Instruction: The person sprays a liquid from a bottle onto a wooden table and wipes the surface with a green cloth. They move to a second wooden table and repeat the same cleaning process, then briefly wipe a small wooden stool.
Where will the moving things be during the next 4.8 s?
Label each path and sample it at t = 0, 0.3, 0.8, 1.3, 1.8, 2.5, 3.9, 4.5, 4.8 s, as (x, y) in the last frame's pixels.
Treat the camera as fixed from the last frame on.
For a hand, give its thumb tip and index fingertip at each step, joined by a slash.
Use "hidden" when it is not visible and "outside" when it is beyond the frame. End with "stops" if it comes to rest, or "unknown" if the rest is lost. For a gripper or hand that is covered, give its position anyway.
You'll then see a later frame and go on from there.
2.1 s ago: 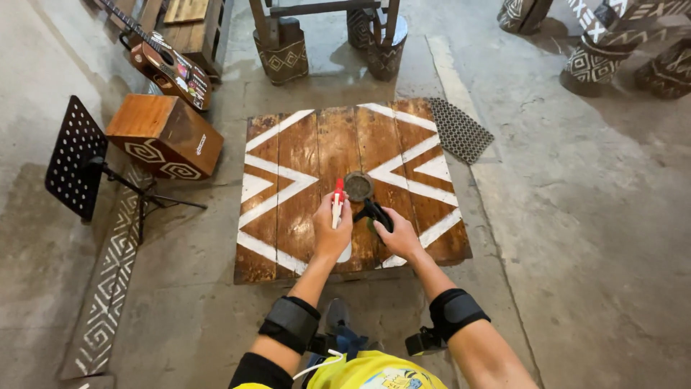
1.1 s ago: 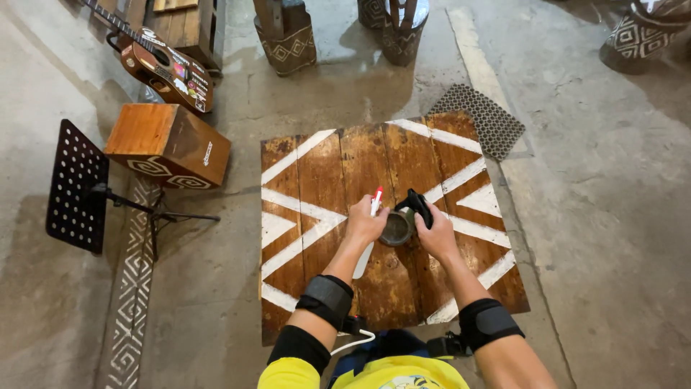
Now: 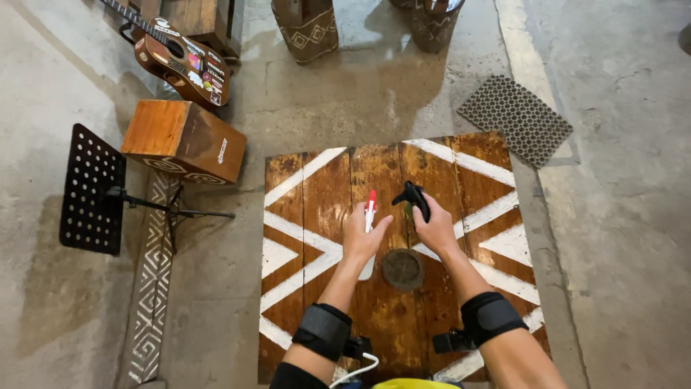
white spray bottle with red nozzle: (369, 224) (364, 191) (351, 171) (329, 172) (329, 178) (366, 161) (327, 189) (313, 202) (335, 193)
green cloth with black trim: (415, 200) (405, 169) (407, 156) (388, 142) (346, 154) (398, 143) (367, 147) (326, 178) (364, 163)
left hand: (391, 218)/(373, 215) (382, 183)/(371, 183) (366, 159)/(359, 155) (339, 158)/(334, 155) (338, 164)/(333, 160) (378, 148)/(371, 144) (335, 175)/(330, 172) (321, 189)/(315, 185) (344, 180)/(338, 175)
right hand: (415, 207)/(421, 193) (407, 179)/(415, 161) (391, 172)/(407, 145) (377, 158)/(383, 133) (341, 173)/(338, 152) (393, 161)/(393, 140) (357, 166)/(359, 142) (329, 199)/(322, 178) (362, 183)/(360, 161)

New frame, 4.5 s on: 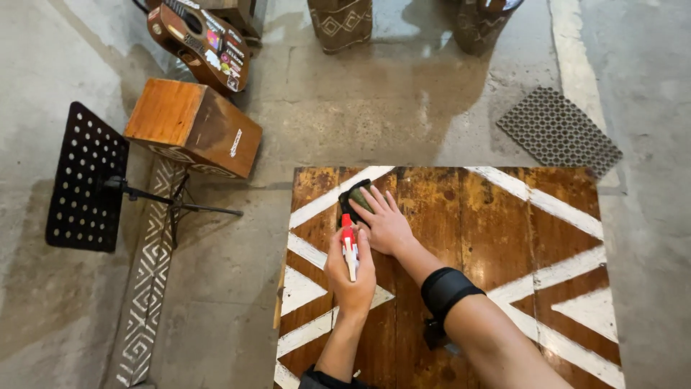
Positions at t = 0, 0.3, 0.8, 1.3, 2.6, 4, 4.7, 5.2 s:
white spray bottle with red nozzle: (350, 250) (378, 241) (406, 236) (383, 256) (359, 276) (351, 308) (348, 307) (384, 315)
green cloth with black trim: (357, 201) (403, 187) (466, 180) (467, 200) (396, 220) (401, 242) (376, 276) (415, 258)
left hand: (362, 234)/(354, 226) (392, 226)/(384, 217) (421, 221)/(414, 215) (396, 241)/(388, 233) (371, 261)/(365, 253) (362, 292)/(355, 285) (359, 290)/(354, 284) (397, 297)/(387, 288)
right hand: (358, 226)/(352, 200) (399, 209)/(399, 183) (451, 200)/(465, 171) (441, 215)/(467, 192) (403, 242)/(394, 216) (384, 266)/(396, 232) (388, 302)/(366, 279) (433, 282)/(414, 253)

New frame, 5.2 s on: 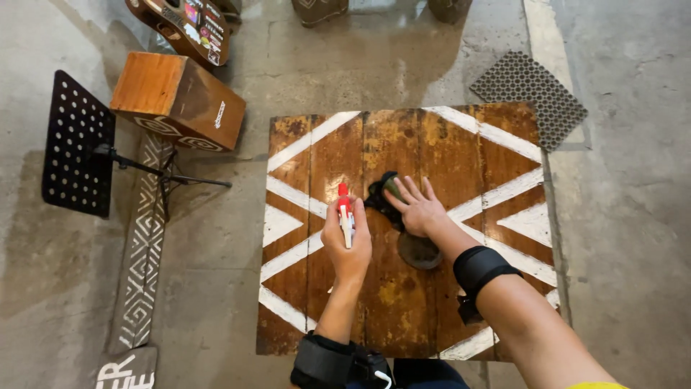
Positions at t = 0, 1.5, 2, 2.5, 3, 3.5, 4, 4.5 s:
white spray bottle with red nozzle: (347, 218) (359, 337) outside outside outside outside (614, 349) outside
green cloth with black trim: (388, 196) (444, 275) (440, 368) outside outside (588, 387) (647, 320) outside
left hand: (357, 202)/(349, 196) (376, 327)/(373, 318) outside outside outside outside/(558, 381) (635, 346)/(629, 325) outside
right hand: (404, 216)/(386, 191) (439, 299)/(443, 273) (463, 380)/(443, 356) outside outside outside/(571, 360) (653, 328)/(649, 308) outside

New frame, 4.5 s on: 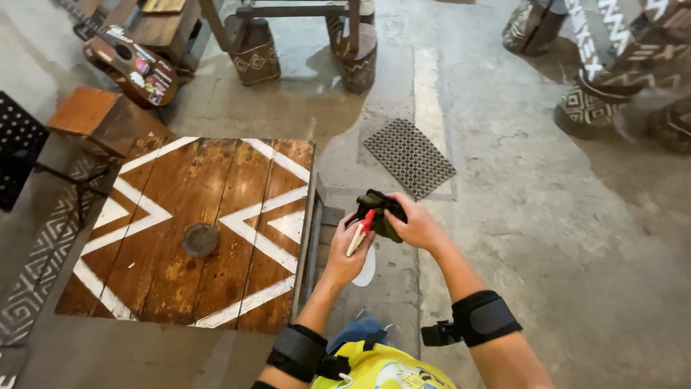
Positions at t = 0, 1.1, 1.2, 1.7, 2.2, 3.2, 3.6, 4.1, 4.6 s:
white spray bottle with red nozzle: (361, 242) (347, 102) (351, 93) (350, 47) (329, 26) outside outside outside outside
green cloth with black trim: (382, 213) (364, 90) (367, 81) (380, 40) (366, 21) outside outside outside outside
left hand: (372, 233)/(369, 220) (359, 93)/(357, 81) (362, 85)/(360, 73) (356, 35)/(352, 31) (333, 12)/(331, 11) outside outside outside outside
right hand: (385, 212)/(385, 198) (361, 101)/(363, 87) (367, 89)/(365, 80) (385, 34)/(385, 24) (369, 15)/(365, 13) outside outside outside outside

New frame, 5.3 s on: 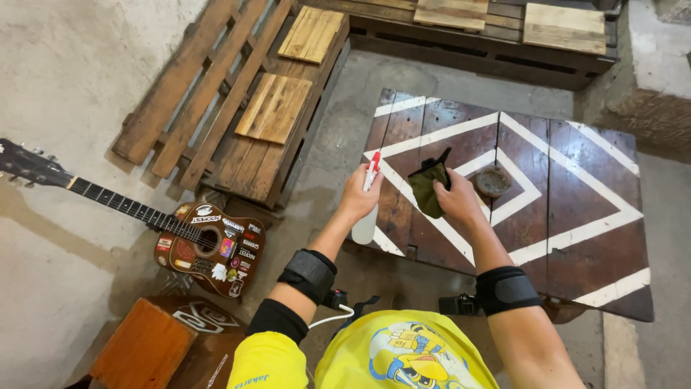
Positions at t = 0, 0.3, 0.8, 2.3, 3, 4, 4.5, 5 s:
white spray bottle with red nozzle: (368, 193) (370, 199) (347, 199) (388, 171) (366, 199) (348, 256) (349, 275) (347, 237)
green cloth with black trim: (429, 187) (428, 186) (400, 189) (452, 168) (435, 187) (415, 236) (421, 252) (398, 226)
left hand: (381, 174)/(375, 170) (381, 177)/(376, 176) (368, 184)/(355, 177) (410, 159)/(396, 161) (393, 194)/(378, 182) (372, 256)/(358, 240) (371, 272)/(357, 257) (365, 232)/(358, 216)
right hand: (437, 181)/(440, 170) (421, 185)/(432, 171) (407, 179)/(410, 173) (460, 159)/(463, 153) (444, 180)/(450, 169) (424, 231)/(428, 217) (431, 247)/(434, 233) (407, 218)/(408, 207)

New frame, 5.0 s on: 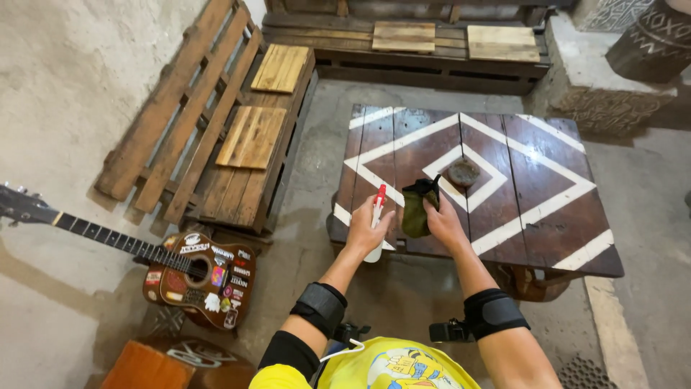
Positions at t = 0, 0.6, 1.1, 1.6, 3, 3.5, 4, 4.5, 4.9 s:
white spray bottle with red nozzle: (376, 219) (356, 171) (368, 131) (356, 118) (347, 116) (354, 109) (378, 106) (388, 103) (392, 108)
green cloth with black trim: (418, 207) (409, 182) (417, 142) (405, 134) (372, 117) (375, 115) (405, 116) (433, 122) (446, 123)
left hand: (393, 212)/(383, 199) (370, 164)/(363, 157) (382, 124)/(372, 118) (371, 109)/(362, 105) (352, 105)/(352, 104) (358, 97)/(358, 97) (384, 96)/(383, 94) (396, 93)/(395, 94) (400, 97)/(399, 97)
right hand: (426, 198)/(424, 189) (415, 173)/(416, 168) (424, 134)/(423, 130) (409, 126)/(412, 122) (361, 133)/(362, 115) (367, 129)/(365, 114) (396, 129)/(398, 115) (423, 132)/(429, 117) (432, 131)/(446, 117)

